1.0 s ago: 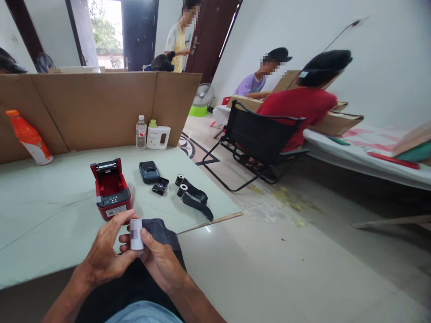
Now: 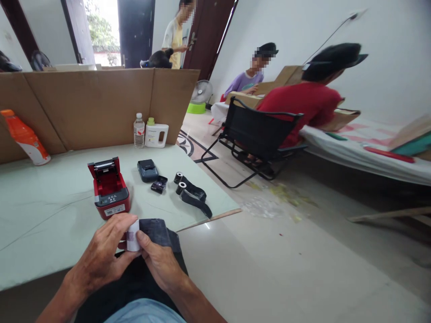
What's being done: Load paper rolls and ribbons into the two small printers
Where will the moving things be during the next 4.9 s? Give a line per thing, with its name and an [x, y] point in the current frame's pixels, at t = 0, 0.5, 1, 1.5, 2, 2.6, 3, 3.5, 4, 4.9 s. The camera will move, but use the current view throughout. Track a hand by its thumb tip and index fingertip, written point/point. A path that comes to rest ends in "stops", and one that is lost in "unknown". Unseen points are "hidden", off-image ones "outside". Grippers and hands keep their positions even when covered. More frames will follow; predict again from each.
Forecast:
white paper roll with long black strip: [133, 235] [135, 234] [135, 235] [134, 239] [135, 234] [137, 235] [134, 233] [132, 232] [130, 235] [139, 220]
left hand: [132, 241]/[138, 220] [131, 239]/[140, 216] [129, 242]/[135, 215] [127, 240]/[144, 222] [131, 244]/[132, 213] [128, 236]/[145, 218] [129, 236]/[141, 218] [125, 235]/[138, 217] [128, 241]/[134, 220] [110, 216]/[109, 195]
right hand: [138, 231]/[124, 230] [139, 230]/[127, 230] [141, 229]/[124, 230] [135, 231]/[128, 231] [141, 228]/[125, 227] [137, 227]/[133, 226] [138, 227]/[128, 225] [133, 225]/[126, 224] [134, 230]/[123, 227] [139, 225]/[140, 221]

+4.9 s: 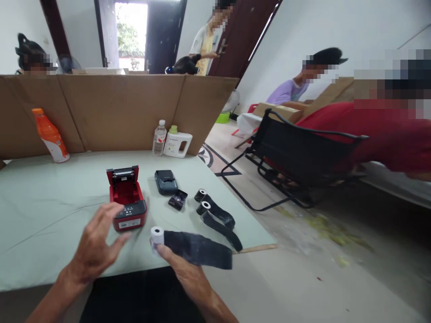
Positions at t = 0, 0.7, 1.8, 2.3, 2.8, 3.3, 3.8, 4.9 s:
white paper roll with long black strip: [157, 239] [146, 185] [110, 179] [116, 190] [114, 191] [115, 195] [118, 194] [128, 197]
left hand: [126, 231]/[128, 208] [120, 217]/[120, 199] [120, 218]/[115, 197] [119, 214]/[116, 194] [113, 193]/[122, 184] [114, 200]/[125, 199] [106, 195]/[115, 182] [115, 219]/[120, 199]
right hand: [158, 246]/[156, 240] [160, 198]/[162, 201] [130, 196]/[126, 200] [132, 199]/[128, 201] [129, 198]/[125, 198] [134, 201]/[123, 192] [134, 216]/[127, 215] [130, 230]/[130, 205]

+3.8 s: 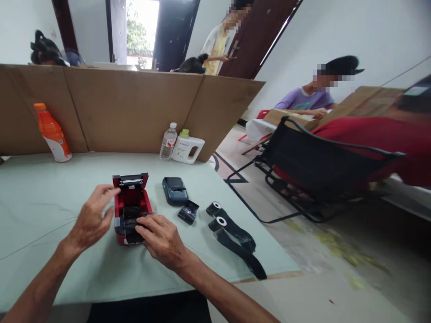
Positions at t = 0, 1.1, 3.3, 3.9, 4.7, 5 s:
white paper roll with long black strip: [132, 218] [146, 221] stops
red and black printer: [133, 211] [133, 212] [84, 199] stops
small black and purple roll: [189, 212] [189, 212] [189, 212] [189, 204] [196, 203] [196, 207]
left hand: [111, 205]/[122, 191] [119, 232]/[126, 210] [116, 226]/[127, 204] [177, 210]/[180, 201] [185, 210]/[193, 205] [185, 211]/[193, 208]
right hand: [142, 232]/[134, 230] [137, 248]/[139, 219] [153, 222]/[154, 205] [190, 216]/[190, 209] [229, 223]/[234, 210] [230, 228]/[231, 225]

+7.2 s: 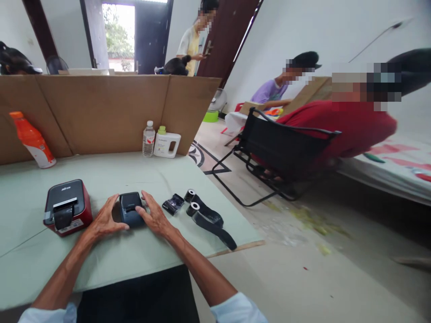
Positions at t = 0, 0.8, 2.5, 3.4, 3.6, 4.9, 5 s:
left hand: [128, 227]/[121, 195] [126, 228]/[122, 205] [128, 214]/[127, 185] [128, 220]/[127, 189] [129, 224]/[122, 190] [120, 208]/[122, 195] [119, 208]/[122, 195]

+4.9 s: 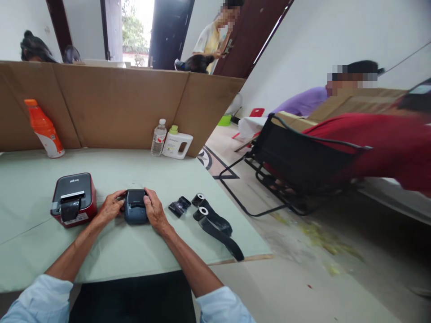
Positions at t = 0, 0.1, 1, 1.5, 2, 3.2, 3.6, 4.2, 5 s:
left hand: [125, 203]/[128, 190] [124, 203]/[128, 190] [125, 202]/[128, 189] [125, 203]/[128, 189] [125, 203]/[129, 190] [131, 195]/[135, 188] [130, 194]/[135, 188] [130, 189]/[135, 185] [130, 188]/[135, 185]
right hand: [145, 196]/[141, 188] [145, 196]/[142, 188] [138, 203]/[142, 187] [136, 206]/[142, 186] [136, 207]/[143, 185] [134, 209]/[145, 184] [143, 208]/[147, 186] [140, 206]/[138, 203] [154, 196]/[149, 199]

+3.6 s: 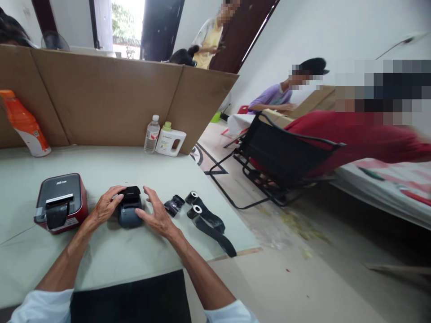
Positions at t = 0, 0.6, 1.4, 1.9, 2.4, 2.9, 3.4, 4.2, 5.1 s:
small black and purple roll: [174, 205] [174, 205] [174, 205] [174, 205] [174, 205] [174, 205] [174, 205] [168, 208] [139, 203]
small white paper roll: hidden hidden [134, 207] [170, 228] [162, 201] [168, 190] stops
right hand: [136, 210]/[141, 187] [133, 208]/[131, 205] [148, 198]/[142, 201] [177, 216]/[173, 219] [166, 188]/[164, 194] [181, 196]/[180, 196] [180, 199]/[179, 200] [171, 207]/[173, 209] [140, 205]/[141, 207]

